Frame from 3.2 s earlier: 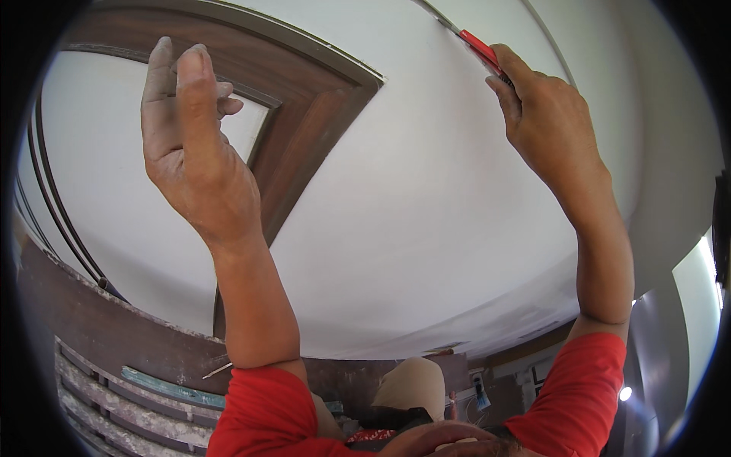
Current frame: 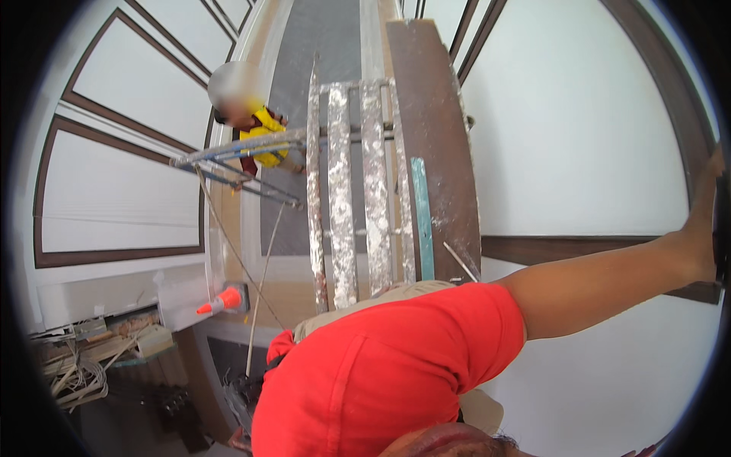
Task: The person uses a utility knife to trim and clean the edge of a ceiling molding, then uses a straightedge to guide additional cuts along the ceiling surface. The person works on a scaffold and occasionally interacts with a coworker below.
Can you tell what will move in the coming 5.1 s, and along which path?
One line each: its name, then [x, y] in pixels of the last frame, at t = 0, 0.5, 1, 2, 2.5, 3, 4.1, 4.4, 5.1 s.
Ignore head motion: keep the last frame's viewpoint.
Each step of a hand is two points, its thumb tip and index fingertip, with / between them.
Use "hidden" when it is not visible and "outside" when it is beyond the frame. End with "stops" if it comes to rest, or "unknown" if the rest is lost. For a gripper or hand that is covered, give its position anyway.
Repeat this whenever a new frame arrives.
red utility knife: hidden [635, 434] [630, 429] [634, 422] [643, 426] [660, 422] [664, 409] [666, 411] [653, 420]

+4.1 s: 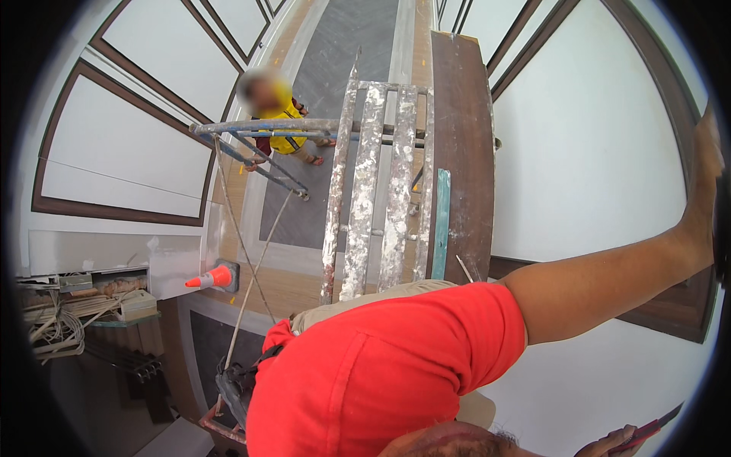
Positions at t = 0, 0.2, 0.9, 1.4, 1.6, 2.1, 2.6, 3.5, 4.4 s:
red utility knife: [646, 431] [647, 433] [634, 443] [643, 438] hidden [667, 247] [658, 261] [643, 342] [630, 435]
right hand: [632, 431]/[647, 426] [634, 431]/[651, 426] [620, 442]/[640, 440] [633, 442]/[651, 433] unknown

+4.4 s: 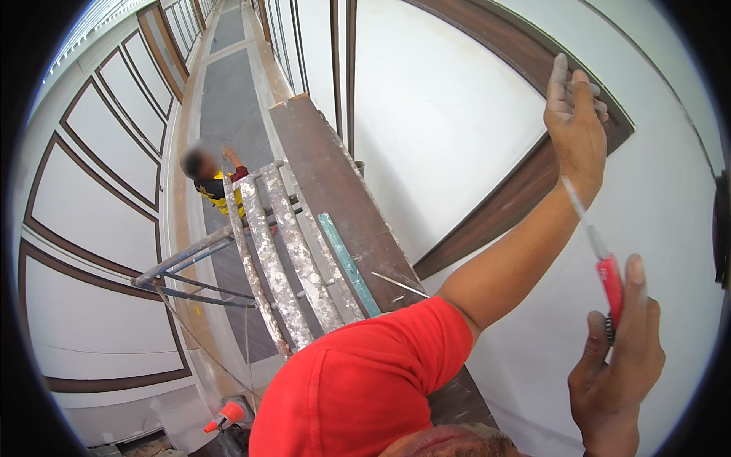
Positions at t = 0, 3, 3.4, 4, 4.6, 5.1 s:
red utility knife: [609, 278] hidden hidden [698, 271] [687, 110] [683, 108]
left hand: [580, 74]/[560, 58] [439, 20]/[408, 50] [492, 10]/[460, 14] [493, 53]/[479, 42] [568, 79]/[551, 63] [586, 84]/[573, 71]

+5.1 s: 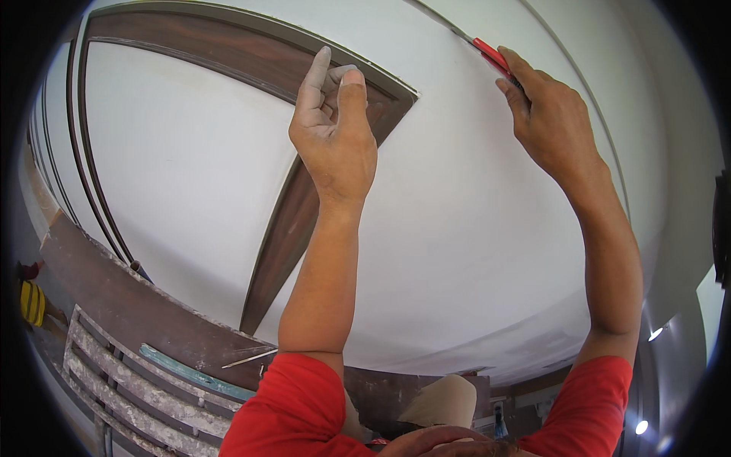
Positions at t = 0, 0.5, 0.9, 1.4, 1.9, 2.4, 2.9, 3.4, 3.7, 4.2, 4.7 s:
red utility knife: [489, 53] [500, 66] [493, 54] [484, 47] [513, 78] [539, 110] [570, 154] [549, 121] [543, 118] [551, 132] [557, 139]
left hand: [356, 70]/[330, 55] [375, 78]/[346, 58] [352, 74]/[328, 55] [372, 80]/[346, 57] [353, 77]/[329, 56] [369, 85]/[340, 63] [381, 91]/[347, 69] [397, 93]/[359, 66] [383, 87]/[347, 63] [374, 90]/[345, 66] [354, 85]/[321, 66]
right hand: [508, 83]/[509, 54] [524, 98]/[524, 74] [516, 87]/[515, 62] [509, 79]/[513, 64] [533, 110]/[535, 95] [556, 142]/[559, 122] [580, 183]/[584, 159] [560, 154]/[564, 127] [554, 149]/[559, 124] [561, 162]/[566, 137] [565, 171]/[570, 143]

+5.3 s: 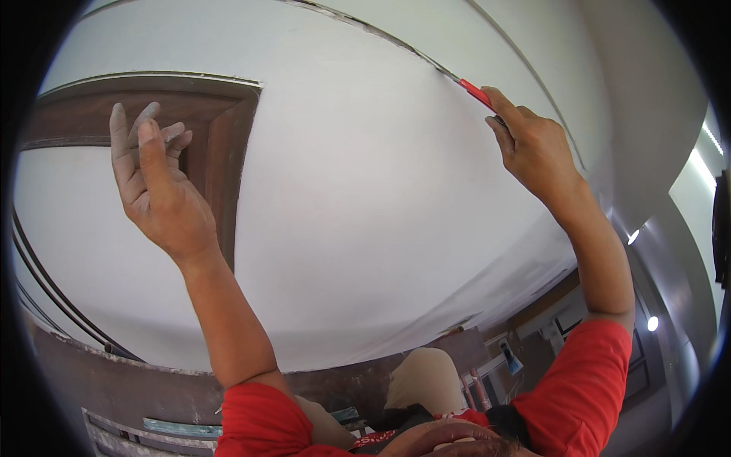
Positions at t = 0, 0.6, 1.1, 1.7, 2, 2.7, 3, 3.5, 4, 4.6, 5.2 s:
red utility knife: [474, 91] [512, 120] [383, 21] [319, 5] [369, 26] [422, 54] [410, 50] [411, 54] [395, 40] [346, 12] [357, 17]
left hand: [150, 124]/[141, 108] [157, 123]/[146, 106] [198, 108]/[169, 88] [177, 115]/[152, 98] [151, 118]/[130, 103] [187, 94]/[153, 77] [200, 94]/[162, 76] [203, 87]/[167, 65] [200, 90]/[165, 69] [169, 90]/[139, 71] [178, 90]/[145, 70]
right hand: [494, 121]/[491, 90] [522, 144]/[523, 115] [406, 54]/[405, 20] [355, 27]/[360, 9] [407, 55]/[407, 38] [447, 84]/[446, 53] [438, 81]/[430, 48] [430, 90]/[426, 49] [415, 68]/[413, 34] [377, 41]/[372, 8] [397, 49]/[384, 10]

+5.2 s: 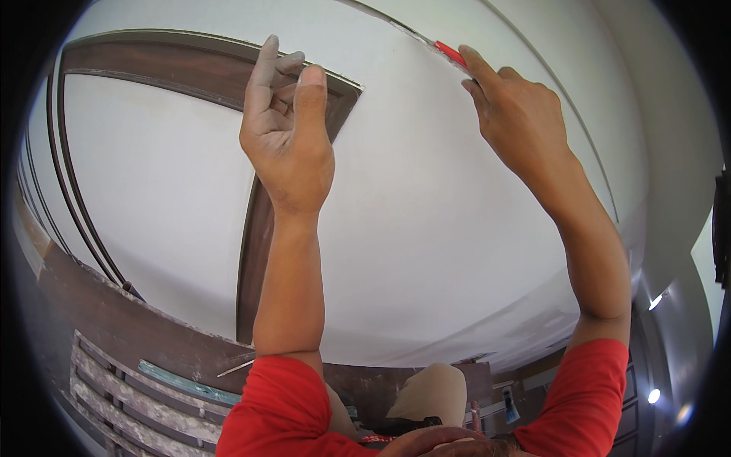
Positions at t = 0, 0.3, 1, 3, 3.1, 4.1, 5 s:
red utility knife: [450, 54] [442, 50] [498, 93] [575, 182] [576, 184] [495, 85] [525, 117]
left hand: [317, 70]/[278, 44] [325, 71]/[288, 40] [343, 75]/[298, 45] [443, 68]/[454, 67] [449, 81]/[462, 82] [387, 108]/[354, 74] [379, 113]/[347, 79]
right hand: [477, 87]/[471, 52] [486, 96]/[466, 52] [522, 124]/[514, 92] [567, 204]/[583, 181] [567, 206]/[582, 183] [510, 116]/[512, 91] [536, 144]/[539, 120]

